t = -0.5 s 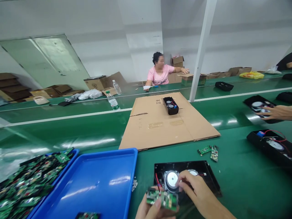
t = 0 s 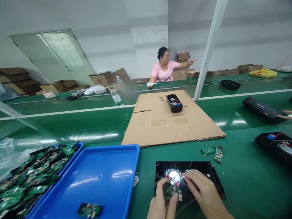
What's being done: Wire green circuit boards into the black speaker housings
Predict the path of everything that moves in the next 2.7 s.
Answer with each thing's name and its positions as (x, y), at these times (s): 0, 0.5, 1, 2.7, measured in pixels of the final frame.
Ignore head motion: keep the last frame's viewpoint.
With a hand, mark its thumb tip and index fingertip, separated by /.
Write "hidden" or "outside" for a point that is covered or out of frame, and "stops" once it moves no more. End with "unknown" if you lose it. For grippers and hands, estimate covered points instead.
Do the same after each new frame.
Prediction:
right hand: (187, 180)/(180, 177) (185, 185)/(182, 191) (182, 191)/(180, 189) (198, 181)/(192, 185)

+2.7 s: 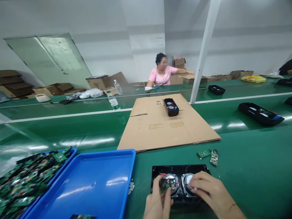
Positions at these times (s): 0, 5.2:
green circuit board: (83, 217) outside
right hand: (194, 185)/(189, 190) (146, 184)/(149, 181)

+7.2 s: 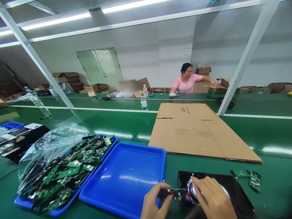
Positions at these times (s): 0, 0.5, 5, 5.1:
green circuit board: (173, 193) (176, 197) (195, 205) (196, 204)
left hand: (170, 195)/(170, 191) (172, 197)/(178, 194) (189, 210)/(198, 200) (188, 205)/(196, 200)
right hand: (194, 188)/(189, 181) (187, 195)/(184, 201) (201, 210)/(196, 205) (200, 207)/(195, 203)

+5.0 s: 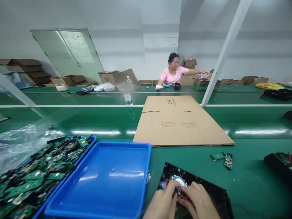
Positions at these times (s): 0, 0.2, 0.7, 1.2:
green circuit board: (178, 193) (179, 192) (173, 187) (177, 188)
left hand: (172, 200)/(181, 188) (171, 196)/(179, 188) (167, 192)/(170, 180) (173, 191)/(173, 177)
right hand: (184, 197)/(179, 194) (183, 194)/(178, 192) (189, 191)/(184, 181) (190, 198)/(184, 201)

